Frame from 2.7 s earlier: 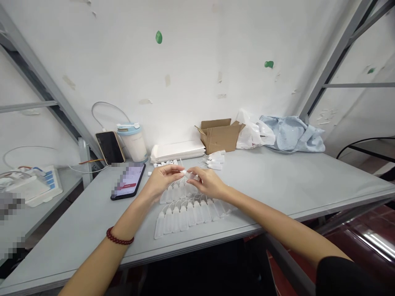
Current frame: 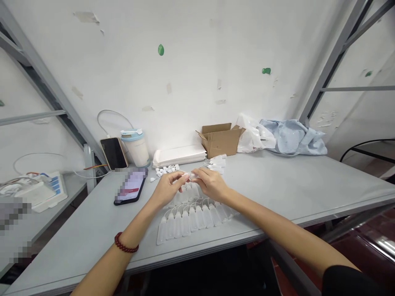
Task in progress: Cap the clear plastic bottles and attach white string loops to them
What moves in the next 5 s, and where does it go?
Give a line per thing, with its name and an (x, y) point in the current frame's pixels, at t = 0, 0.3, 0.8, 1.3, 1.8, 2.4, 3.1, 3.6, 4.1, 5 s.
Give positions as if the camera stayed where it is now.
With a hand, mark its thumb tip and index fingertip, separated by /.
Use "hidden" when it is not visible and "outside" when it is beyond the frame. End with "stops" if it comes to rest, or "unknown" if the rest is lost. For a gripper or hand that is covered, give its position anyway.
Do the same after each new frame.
clear plastic bottle with string: (194, 178) (194, 179) (194, 179) (194, 177) (195, 179) (195, 181) (199, 180) (217, 160) (217, 163) hidden
small white bottle cap: (188, 176) (188, 177) (188, 178) (187, 177) (189, 178) (189, 181) (193, 181) (212, 160) (212, 161) hidden
small white bottle cap: (152, 179) (152, 179) (152, 179) (152, 179) (152, 179) (152, 179) (152, 179) (152, 179) (153, 181) (172, 179)
left hand: (191, 175)/(189, 183) (190, 174)/(187, 185) (191, 177)/(190, 182) (189, 176)/(189, 180) (190, 178)/(190, 181) (189, 176)/(187, 189) (194, 178)/(191, 190) (146, 175)/(147, 176) (157, 183)/(159, 184) (174, 183)/(174, 179)
right hand: (192, 179)/(191, 174) (191, 180)/(190, 175) (191, 177)/(196, 185) (191, 178)/(191, 175) (193, 173)/(199, 183) (190, 178)/(196, 187) (193, 170)/(206, 180) (213, 159)/(213, 157) (215, 163)/(212, 163) (197, 186)/(206, 193)

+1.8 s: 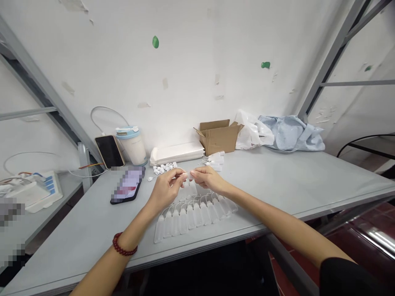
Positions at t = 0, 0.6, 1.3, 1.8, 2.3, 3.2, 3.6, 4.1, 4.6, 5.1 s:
clear plastic bottle with string: (193, 177) (192, 179) (196, 178) (216, 157) (216, 160) hidden hidden hidden hidden hidden
clear plastic bottle with string: hidden hidden hidden (193, 188) (193, 188) (195, 188) (199, 181) (197, 179) (194, 179) (192, 180)
small white bottle cap: (186, 175) (187, 178) (191, 179) (210, 157) (210, 158) hidden hidden hidden hidden hidden
small white bottle cap: (150, 178) (150, 178) (150, 178) (150, 178) (149, 179) (168, 177) (181, 178) (182, 170) (181, 170) (183, 174)
left hand: (187, 175)/(188, 178) (186, 173)/(185, 187) (192, 176)/(189, 187) (143, 173)/(144, 174) (154, 181)/(157, 182) (172, 180)/(171, 177) (183, 181)/(181, 178) (185, 174)/(182, 171) (183, 172)/(183, 169) (186, 174)/(186, 175)
right hand: (190, 171)/(196, 181) (188, 175)/(194, 185) (191, 167)/(204, 177) (212, 156)/(211, 155) (213, 160)/(211, 160) (195, 184)/(204, 190) (197, 179)/(205, 184) (192, 178)/(194, 173) (191, 179)/(191, 173) (190, 180)/(189, 175)

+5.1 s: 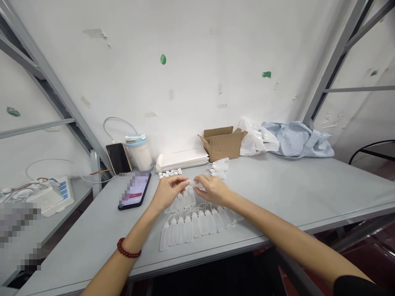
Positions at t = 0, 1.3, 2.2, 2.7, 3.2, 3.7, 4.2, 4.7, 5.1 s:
left hand: (191, 181)/(190, 182) (189, 178)/(187, 188) (190, 179)/(184, 191) (188, 178)/(183, 193) (190, 180)/(188, 192) (192, 185)/(192, 191) (190, 179)/(186, 192) (194, 184)/(194, 194) (193, 181)/(193, 189)
right hand: (195, 187)/(194, 182) (194, 183)/(193, 189) (193, 184)/(193, 192) (191, 186)/(190, 190) (194, 181)/(193, 188) (194, 180)/(199, 190) (191, 185)/(192, 188) (195, 182)/(200, 188) (194, 183)/(196, 184)

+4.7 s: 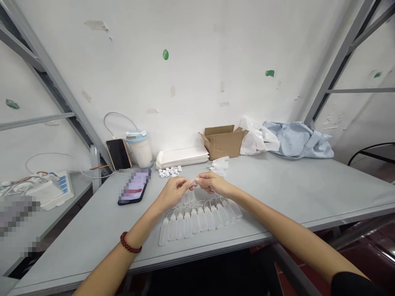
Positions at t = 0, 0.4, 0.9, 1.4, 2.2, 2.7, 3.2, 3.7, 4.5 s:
clear plastic bottle with string: (198, 183) (199, 177) (214, 162) hidden hidden hidden hidden hidden hidden
clear plastic bottle with string: (192, 195) (192, 195) (192, 195) (192, 195) (193, 195) (198, 186) (193, 188) (191, 189) (189, 184)
small white bottle cap: (193, 183) (192, 178) (208, 162) hidden hidden hidden hidden hidden hidden
small white bottle cap: hidden hidden hidden (173, 176) (177, 174) (180, 177) (188, 179) stops
left hand: (194, 181)/(193, 191) (194, 178)/(193, 186) (166, 175)/(169, 173) (172, 180)/(176, 178) (180, 177)/(178, 175) (184, 178)/(182, 174) (190, 180)/(189, 176) (189, 184)/(190, 182) (188, 175)/(187, 184)
right hand: (195, 179)/(200, 185) (194, 180)/(196, 181) (211, 161)/(213, 164) unknown

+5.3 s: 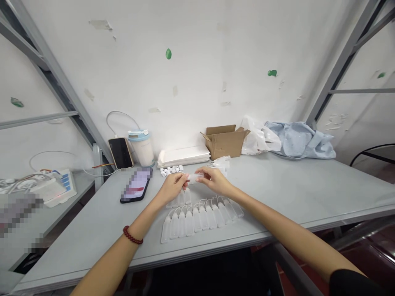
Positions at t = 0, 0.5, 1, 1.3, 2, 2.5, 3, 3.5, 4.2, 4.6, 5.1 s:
clear plastic bottle with string: (194, 178) (196, 177) (198, 178) (198, 177) (199, 176) (198, 179) (199, 178) (214, 159) (217, 164) (216, 165) hidden
small white bottle cap: (189, 178) (190, 177) (192, 178) (192, 178) (194, 178) (193, 179) (192, 179) (208, 157) (212, 163) (211, 165) hidden
left hand: (191, 174)/(188, 185) (193, 176)/(192, 182) (194, 180)/(193, 180) (193, 177)/(193, 185) (196, 181)/(195, 184) (195, 177)/(193, 189) (195, 178)/(192, 189) (166, 171)/(168, 173) (177, 176)/(184, 173) (180, 175)/(179, 174) (182, 171)/(177, 171)
right hand: (196, 179)/(195, 175) (199, 173)/(197, 179) (200, 171)/(202, 179) (199, 172)/(200, 179) (200, 168)/(207, 178) (197, 176)/(195, 178) (198, 174)/(199, 181) (212, 158)/(211, 160) (214, 163)/(213, 161) (212, 165)/(209, 163) (192, 195)/(185, 198)

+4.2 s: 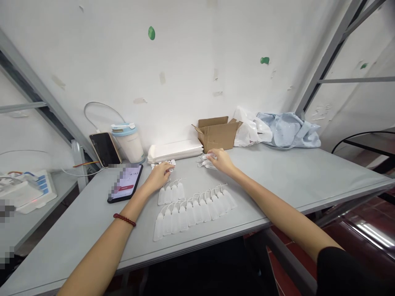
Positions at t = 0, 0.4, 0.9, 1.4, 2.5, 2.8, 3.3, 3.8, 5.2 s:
clear plastic bottle with string: (181, 192) (181, 192) (184, 192) (190, 175) (189, 178) (190, 177) (191, 176) (190, 177) (190, 172)
small white bottle cap: (171, 169) (170, 169) (169, 165) (174, 168) (182, 175) (184, 176) (184, 174) (184, 176) (184, 171)
left hand: (169, 172)/(176, 168) (172, 171)/(171, 170) (173, 167)/(169, 166) (177, 169)/(177, 170) (185, 172)/(178, 184) (187, 175)/(183, 183) (187, 170)/(184, 184) (189, 178)/(188, 180) (184, 168)/(183, 178)
right hand: (207, 156)/(206, 155) (205, 159)/(202, 156) (185, 190)/(178, 193) (188, 179)/(186, 177) (192, 176)/(192, 176) (192, 175)/(192, 174) (190, 172)/(192, 171) (190, 173)/(192, 172) (189, 168)/(189, 171)

